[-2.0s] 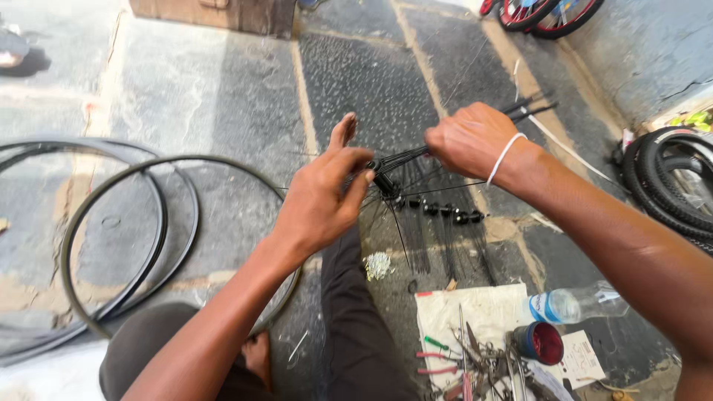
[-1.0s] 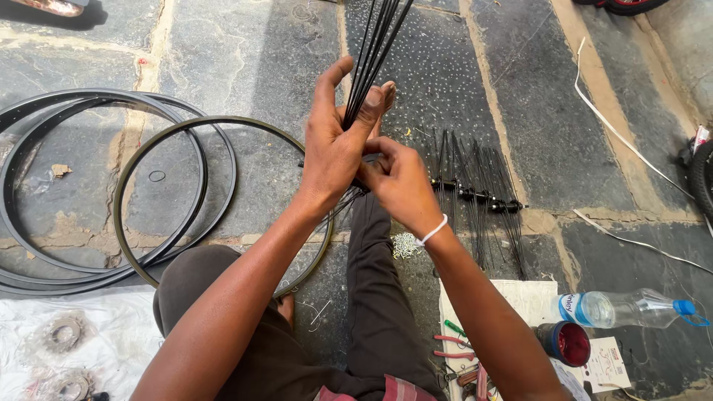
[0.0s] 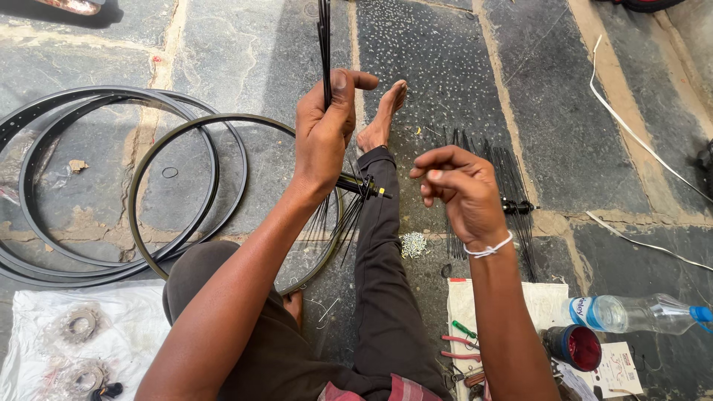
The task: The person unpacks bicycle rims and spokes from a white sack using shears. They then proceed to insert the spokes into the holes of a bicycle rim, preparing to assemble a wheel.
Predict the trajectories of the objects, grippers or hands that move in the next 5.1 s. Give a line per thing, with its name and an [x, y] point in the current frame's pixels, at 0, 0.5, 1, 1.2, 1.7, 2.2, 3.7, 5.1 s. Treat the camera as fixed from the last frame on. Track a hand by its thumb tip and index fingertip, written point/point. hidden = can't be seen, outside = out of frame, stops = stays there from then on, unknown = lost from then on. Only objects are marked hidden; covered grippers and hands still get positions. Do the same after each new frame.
black wheel hub with spokes: [349, 184] [355, 193] [356, 188] [349, 191] [348, 184] [345, 186] [401, 207] [440, 190]
black bicycle rim: [235, 207] [235, 207] [235, 207] [235, 207] [235, 207] [235, 207] [235, 207] [307, 119]
left hand: [340, 74]/[372, 88] [365, 88]/[394, 106] [360, 83]/[379, 100] [366, 88]/[384, 104] [389, 96]/[375, 129] [380, 85]/[386, 104] [14, 55]/[107, 18] [323, 188]/[304, 195]
right hand: [430, 171]/[421, 159] [408, 169]/[400, 157] [381, 153]/[377, 152] [384, 151]/[370, 152] [356, 218]/[375, 232] [377, 208]/[382, 215] [462, 153]/[437, 179] [510, 141]/[481, 167]

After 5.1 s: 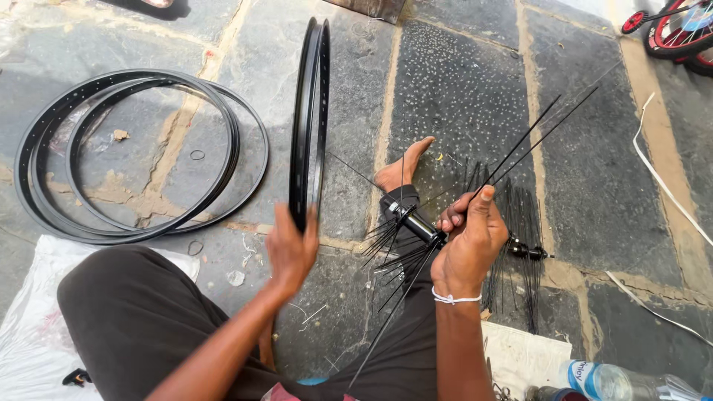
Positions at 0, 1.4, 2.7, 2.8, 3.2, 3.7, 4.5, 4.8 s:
black wheel hub with spokes: [419, 227] [354, 248] [349, 246] [349, 246] [346, 240] [324, 228] [357, 199] [344, 211]
black bicycle rim: [309, 139] [287, 158] [310, 189] [311, 190] [313, 193] [323, 190] [341, 184] [339, 183]
left hand: [315, 205]/[297, 209] [337, 157]/[324, 152] [356, 199]/[350, 173] [356, 201]/[350, 173] [351, 185]/[345, 185] [322, 184]/[342, 198] [338, 172]/[335, 211] [329, 180]/[332, 209]
right hand: [495, 191]/[464, 212] [381, 204]/[368, 227] [359, 200]/[349, 210] [358, 199]/[352, 220] [362, 197]/[355, 222] [450, 231]/[448, 231] [432, 303]/[435, 305] [441, 282]/[439, 283]

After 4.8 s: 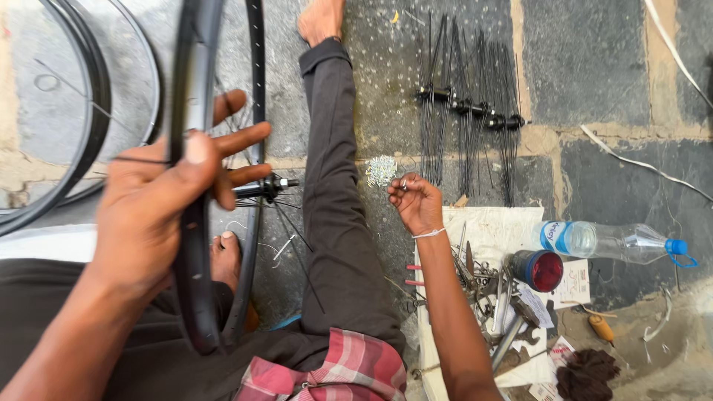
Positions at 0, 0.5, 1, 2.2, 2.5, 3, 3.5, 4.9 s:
black wheel hub with spokes: [252, 189] [190, 227] [127, 265] [128, 262] [124, 263] [126, 265] hidden [124, 246]
black bicycle rim: [217, 156] [173, 249] [151, 257] [157, 254] [154, 250] [153, 249] [141, 245] [157, 236]
small silver spoke nipple: [403, 185] [334, 90] outside outside outside outside outside outside
left hand: [196, 145]/[230, 183] [203, 175]/[241, 160] [205, 189]/[249, 191] [211, 197]/[260, 195] [208, 200]/[256, 206] [204, 193]/[254, 204] [174, 175]/[221, 207] [208, 166]/[243, 168]
right hand: [411, 182]/[409, 183] [349, 79]/[332, 67] outside [99, 6]/outside outside outside [347, 185]/[344, 186] [75, 216]/[126, 171]

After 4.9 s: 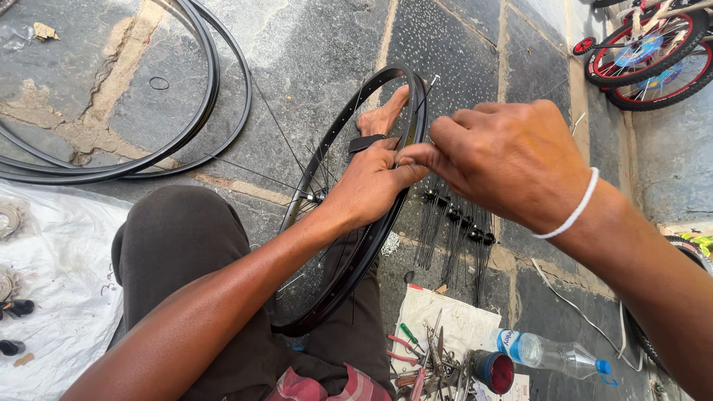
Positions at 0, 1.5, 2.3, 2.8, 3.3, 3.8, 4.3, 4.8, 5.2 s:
black wheel hub with spokes: [325, 200] hidden [343, 175] [368, 173] [375, 180] [392, 190] [381, 192] [385, 202] [387, 205]
black bicycle rim: [350, 200] [385, 187] [373, 166] [367, 160] [382, 167] [388, 177] [385, 179] [383, 184] [376, 179]
small silver spoke nipple: hidden [402, 162] [381, 110] [375, 98] [398, 107] [408, 115] [408, 112] hidden hidden
left hand: [426, 168]/[417, 180] [432, 168]/[409, 180] [372, 199]/[359, 175] [376, 195]/[360, 170] [388, 205]/[378, 172] [397, 216]/[382, 178] [394, 208]/[377, 176] [386, 212]/[373, 188] [380, 210]/[365, 187]
right hand: [420, 161]/[460, 150] [332, 230]/[339, 228] [312, 197]/[317, 207] [363, 204]/[355, 198] [353, 184]/[342, 178] [372, 192]/[364, 189] [354, 206]/[337, 209] [344, 235]/[326, 242] [379, 276]/[385, 273]

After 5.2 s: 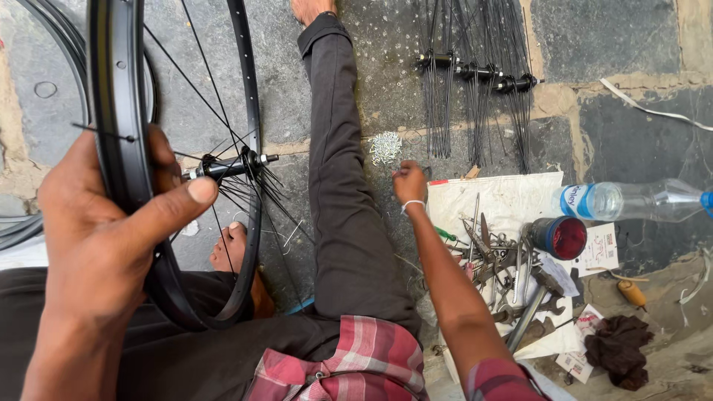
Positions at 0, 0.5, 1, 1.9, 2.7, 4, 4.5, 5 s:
black wheel hub with spokes: [228, 167] [234, 141] [219, 146] hidden [118, 206] [129, 202] [104, 183] [98, 181]
black bicycle rim: [176, 139] [181, 119] [176, 128] [142, 159] [140, 169] [143, 166] [128, 151] [123, 158]
left hand: [208, 186]/[168, 160] [212, 185]/[176, 155] [210, 174]/[171, 148] [210, 185]/[182, 136] [204, 178]/[172, 127] [201, 173]/[189, 133] [237, 244]/[150, 174] [198, 189]/[155, 144]
right hand: [395, 171]/[402, 164] [394, 168]/[397, 169] [424, 170]/[417, 174] [373, 96]/[374, 104] [99, 101]/[162, 61] [10, 126]/[71, 86] outside/[81, 11] [425, 167]/[420, 163]

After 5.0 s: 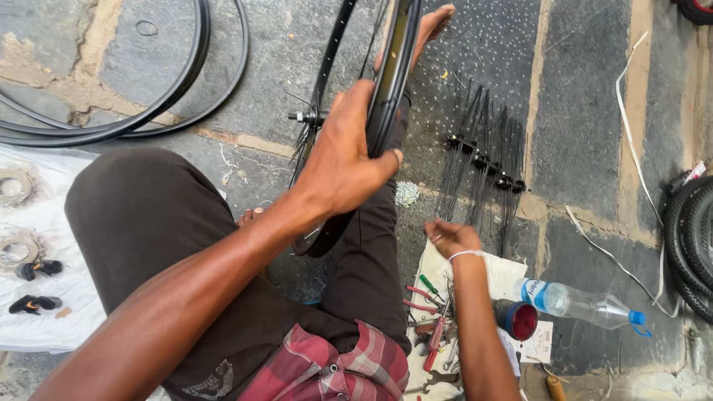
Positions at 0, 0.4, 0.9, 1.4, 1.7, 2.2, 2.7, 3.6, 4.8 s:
black wheel hub with spokes: [323, 119] [329, 131] [314, 123] [322, 133] [325, 129] [318, 132] [332, 114] [348, 91] [390, 127]
black bicycle rim: [354, 111] [362, 135] [355, 121] [355, 131] [358, 128] [350, 128] [351, 104] [374, 85] [390, 116]
small silver spoke nipple: [437, 236] [436, 222] [433, 190] [426, 99] [434, 98] [393, 85] [364, 75] hidden [429, 30]
left hand: [394, 153]/[385, 112] [406, 142]/[390, 93] [395, 142]/[385, 88] [400, 158]/[412, 88] [405, 157]/[407, 117] [400, 155]/[410, 53] [380, 134]/[365, 87] [378, 134]/[358, 120] [399, 173]/[391, 136]
right hand: [441, 222]/[435, 219] [429, 227]/[421, 223] [454, 92]/[443, 77] [449, 108]/[426, 86] [428, 111]/[436, 88] [409, 129]/[437, 84] [375, 109]/[377, 128] [333, 120]/[332, 130] [373, 159]/[363, 120]

